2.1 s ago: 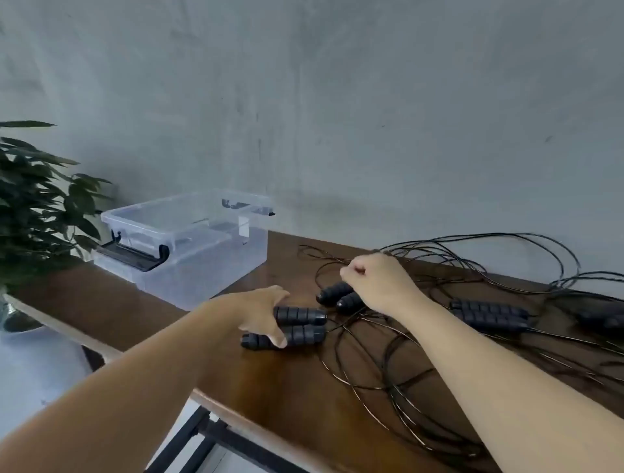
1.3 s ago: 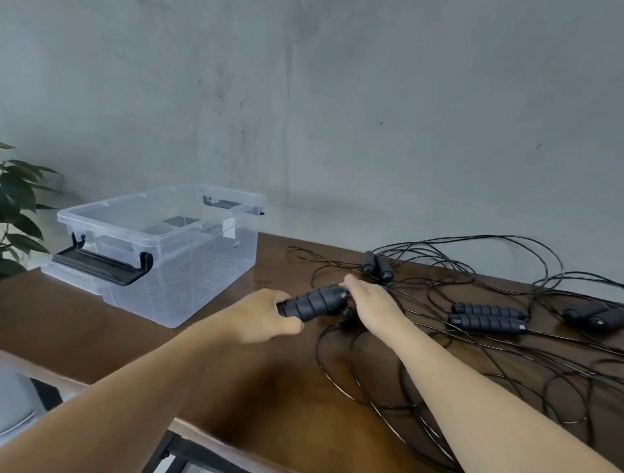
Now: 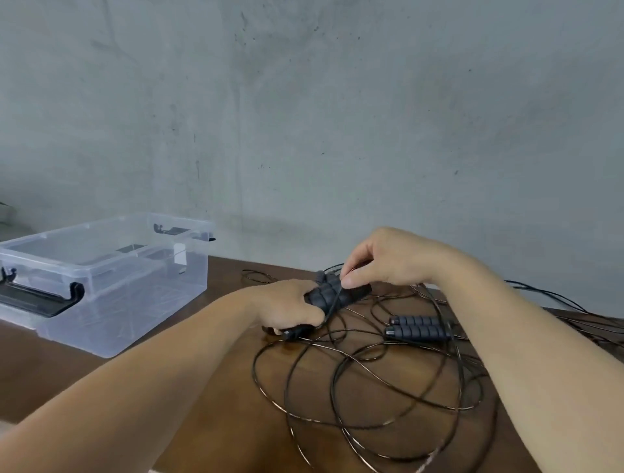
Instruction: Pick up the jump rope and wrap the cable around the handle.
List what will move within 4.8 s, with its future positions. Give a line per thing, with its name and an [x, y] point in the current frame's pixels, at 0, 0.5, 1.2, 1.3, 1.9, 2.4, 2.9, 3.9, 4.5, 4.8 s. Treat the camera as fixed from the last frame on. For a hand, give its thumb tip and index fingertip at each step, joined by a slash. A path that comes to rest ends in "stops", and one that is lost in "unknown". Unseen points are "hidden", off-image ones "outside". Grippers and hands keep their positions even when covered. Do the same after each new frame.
black jump rope with foam handles: [331, 297] [356, 284] [337, 274] [340, 273] [360, 271] [330, 237] [350, 305] [364, 248] [397, 264] [418, 288]
left hand: [321, 322]/[319, 312] [338, 322]/[347, 313] [319, 294]/[320, 268] [319, 289]/[322, 263] [339, 309]/[357, 286] [326, 257]/[332, 229] [326, 309]/[352, 285] [375, 233]/[378, 259] [400, 287]/[391, 238] [431, 305]/[411, 283]
right hand: [340, 283]/[340, 285] [353, 272]/[359, 274] [342, 301]/[349, 312] [352, 294]/[360, 299] [361, 259]/[359, 266] [346, 274]/[335, 289] [361, 308]/[372, 298] [380, 260]/[372, 272] [410, 274]/[412, 279] [415, 280]/[418, 267]

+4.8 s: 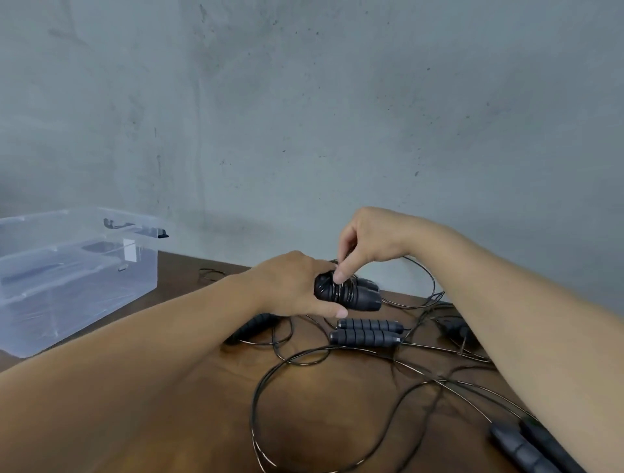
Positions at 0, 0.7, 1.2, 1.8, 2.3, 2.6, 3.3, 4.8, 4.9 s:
black jump rope with foam handles: [336, 291] [290, 224] [300, 259] [303, 268] [290, 235] [276, 217] [285, 252] [302, 248] [303, 251]
left hand: [348, 308]/[336, 285] [298, 225]/[297, 213] [305, 279]/[307, 235] [304, 287]/[316, 266] [290, 215]/[307, 216] [277, 196]/[283, 204] [297, 265]/[292, 244] [310, 256]/[296, 227] [309, 265]/[299, 226]
right hand: [332, 281]/[341, 269] [305, 241]/[297, 261] [306, 273]/[315, 273] [295, 255]/[302, 246] [307, 224]/[295, 224] [293, 231]/[285, 243] [294, 243]/[297, 241] [308, 243]/[305, 259] [307, 246]/[302, 260]

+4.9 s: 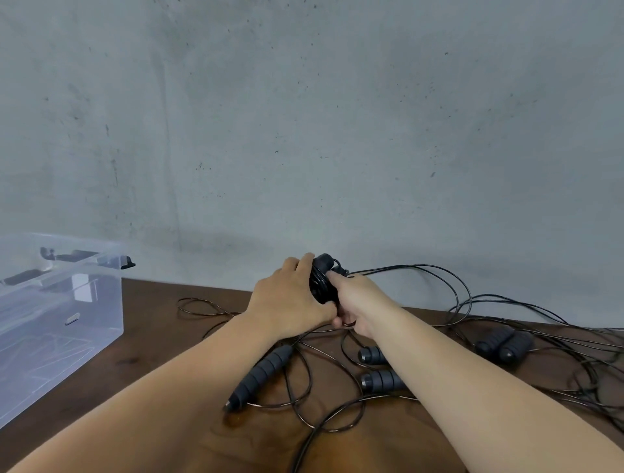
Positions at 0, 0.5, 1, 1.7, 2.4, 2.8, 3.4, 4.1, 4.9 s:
left hand: [336, 300]/[314, 248] [314, 298]/[306, 253] [329, 304]/[308, 270] [330, 303]/[312, 270] [331, 294]/[310, 247] [328, 298]/[314, 251] [332, 288]/[315, 246] [329, 291]/[315, 242] [333, 302]/[331, 254]
right hand: [326, 272]/[321, 290] [323, 281]/[324, 288] [329, 260]/[333, 251] [341, 255]/[338, 248] [345, 261]/[351, 283] [339, 265]/[343, 289] [343, 263]/[345, 243] [354, 261]/[353, 254] [341, 265]/[349, 273]

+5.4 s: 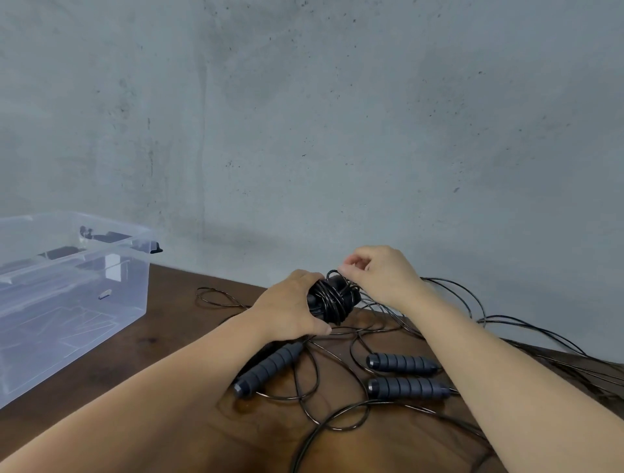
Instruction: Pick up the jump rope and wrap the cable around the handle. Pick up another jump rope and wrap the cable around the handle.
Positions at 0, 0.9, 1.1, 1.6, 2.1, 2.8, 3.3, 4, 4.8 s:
black jump rope with foam handles: [331, 298] [126, 377] [114, 398] [121, 391] [121, 393] [86, 395] [86, 395] hidden hidden
black jump rope with foam handles: hidden hidden hidden hidden hidden [297, 314] [303, 309] [305, 274] [379, 242]
left hand: [331, 328]/[326, 273] [125, 357]/[113, 363] [110, 375]/[99, 380] [107, 379]/[101, 354] [103, 365]/[112, 340] [293, 331]/[258, 325] [297, 298]/[283, 312] [327, 276]/[309, 294] [382, 264]/[383, 263]
right hand: [339, 264]/[344, 266] [148, 369]/[145, 370] [135, 386]/[132, 388] [137, 383]/[134, 388] [146, 372]/[149, 373] [334, 302]/[332, 306] [320, 309]/[319, 312] [311, 287]/[310, 289] [468, 222]/[425, 237]

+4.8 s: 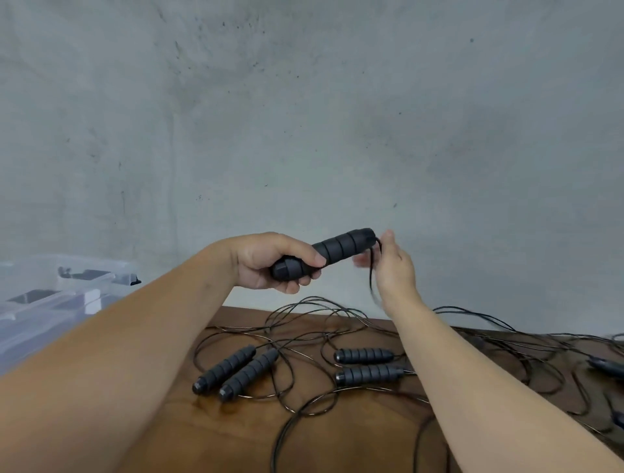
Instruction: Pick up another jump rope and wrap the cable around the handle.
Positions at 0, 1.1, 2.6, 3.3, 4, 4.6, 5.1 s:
black jump rope with foam handles: [324, 254] [356, 314] [349, 336] [340, 283] [339, 330] [339, 296] [335, 296]
left hand: [322, 268]/[327, 268] [348, 337]/[351, 319] [328, 352]/[345, 325] [344, 311]/[343, 277] [320, 341]/[334, 322] [325, 312]/[332, 312] [337, 296]/[325, 281]
right hand: [388, 232]/[360, 246] [377, 312]/[377, 317] [345, 314]/[351, 306] [343, 304]/[333, 315] [337, 317]/[342, 307] [351, 293]/[343, 300] [346, 322]/[350, 340]

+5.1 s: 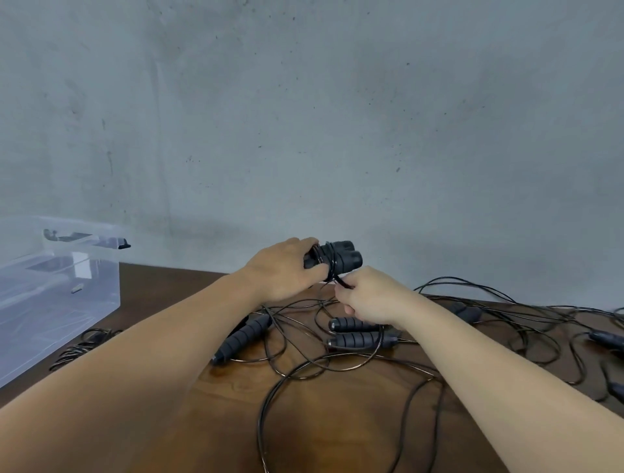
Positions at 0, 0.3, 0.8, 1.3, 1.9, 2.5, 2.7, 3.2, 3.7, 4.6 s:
black jump rope with foam handles: [327, 260] [323, 259] [332, 283] [327, 255] [316, 249] [324, 282] [326, 275] [309, 244] [317, 283] [321, 283]
left hand: [328, 261]/[317, 246] [322, 267]/[312, 236] [342, 298]/[320, 285] [331, 253]/[330, 232] [313, 274]/[306, 221] [318, 305]/[331, 277] [323, 295]/[336, 272] [319, 253]/[311, 228] [317, 295]/[324, 254] [328, 271]/[333, 271]
right hand: [338, 288]/[340, 306] [348, 277]/[350, 286] [324, 275]/[328, 260] [324, 244]/[321, 249] [333, 276]/[338, 283] [313, 270]/[323, 264] [322, 245]/[323, 250] [328, 260]/[318, 274] [334, 285]/[336, 288] [336, 287]/[332, 291]

